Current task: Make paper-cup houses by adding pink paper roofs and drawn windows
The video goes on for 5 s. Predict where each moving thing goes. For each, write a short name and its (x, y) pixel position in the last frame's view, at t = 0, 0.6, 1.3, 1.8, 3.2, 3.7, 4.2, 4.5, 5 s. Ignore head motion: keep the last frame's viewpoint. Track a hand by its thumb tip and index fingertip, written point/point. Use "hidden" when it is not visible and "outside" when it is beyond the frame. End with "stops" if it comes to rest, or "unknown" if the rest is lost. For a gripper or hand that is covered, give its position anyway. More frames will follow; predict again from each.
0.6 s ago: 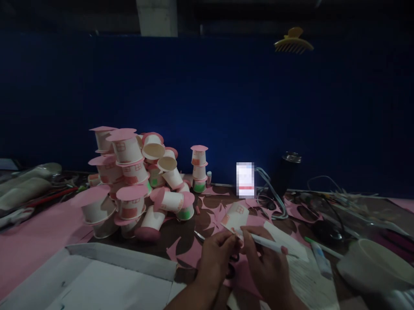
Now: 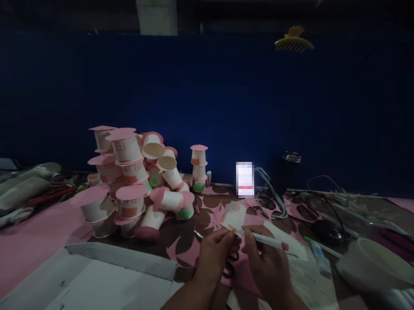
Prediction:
white paper cup with drawn windows: (234, 217) (232, 217) (237, 213) (241, 213) (224, 193) (209, 197) stops
white marker with pink end: (263, 239) (260, 235) (258, 230) (260, 229) (235, 196) (225, 199) (300, 219) (271, 223) (257, 244)
left hand: (236, 230)/(240, 237) (234, 228)/(235, 233) (237, 231)/(241, 231) (223, 223)/(227, 222) (257, 295)/(248, 274) (253, 286)/(247, 273) (249, 262)/(245, 273) (223, 230)/(228, 233) (207, 218)/(209, 214)

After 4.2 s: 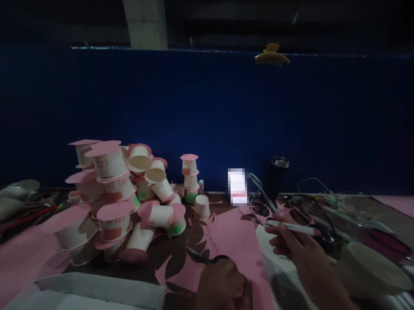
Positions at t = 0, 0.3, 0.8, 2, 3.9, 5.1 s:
white marker with pink end: (291, 227) (263, 234) (250, 260) (263, 248) (266, 250) (263, 243)
black-handled scissors: (207, 261) (207, 261) (207, 261) (207, 261) (194, 275) (206, 307)
large pink paper sheet: (237, 245) (237, 245) (237, 245) (237, 245) (237, 245) (234, 257)
bunch of pink paper scraps: (183, 274) (183, 274) (183, 274) (202, 258) (181, 273) (173, 268)
left hand: (244, 280)/(240, 293) (214, 247)/(220, 249) (199, 232)/(201, 227) (205, 233)/(203, 231) (249, 293)/(251, 291) (212, 259)/(220, 253)
right hand: (278, 222)/(273, 217) (251, 232)/(246, 223) (239, 260)/(231, 245) (252, 241)/(246, 239) (256, 242)/(252, 232) (252, 239)/(256, 226)

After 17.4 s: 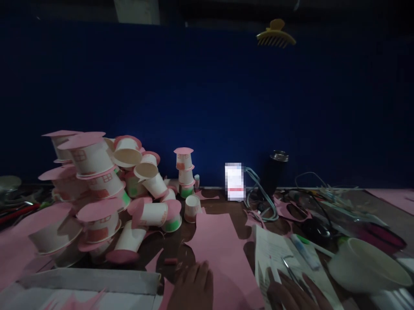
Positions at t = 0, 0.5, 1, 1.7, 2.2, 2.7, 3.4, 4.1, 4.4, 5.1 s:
white paper cup with drawn windows: (192, 208) (192, 208) (192, 208) (197, 208) (204, 194) (214, 249) (215, 286) stops
white marker with pink end: hidden (287, 271) (248, 260) (241, 260) (240, 260) (258, 250) (257, 253) (256, 255) (254, 265) (249, 293)
large pink paper sheet: (221, 257) (221, 256) (230, 270) stops

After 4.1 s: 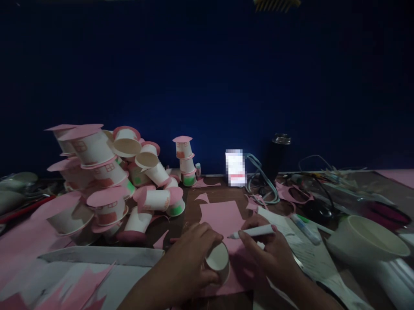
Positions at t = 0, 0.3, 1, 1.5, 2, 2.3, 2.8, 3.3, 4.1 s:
white marker with pink end: (254, 232) (252, 241) (247, 264) (250, 252) (248, 241) (247, 237) (241, 231) (236, 227) (226, 220)
left hand: (211, 272)/(225, 245) (213, 277)/(225, 244) (215, 283)/(225, 244) (217, 278)/(226, 244) (216, 281)/(226, 245) stops
right hand: (243, 230)/(244, 235) (246, 249)/(244, 252) (247, 274)/(234, 277) (252, 258)/(240, 262) (243, 242)/(238, 245) (239, 238)/(235, 242) (231, 231)/(230, 235) (230, 228)/(230, 233) (221, 222)/(227, 233)

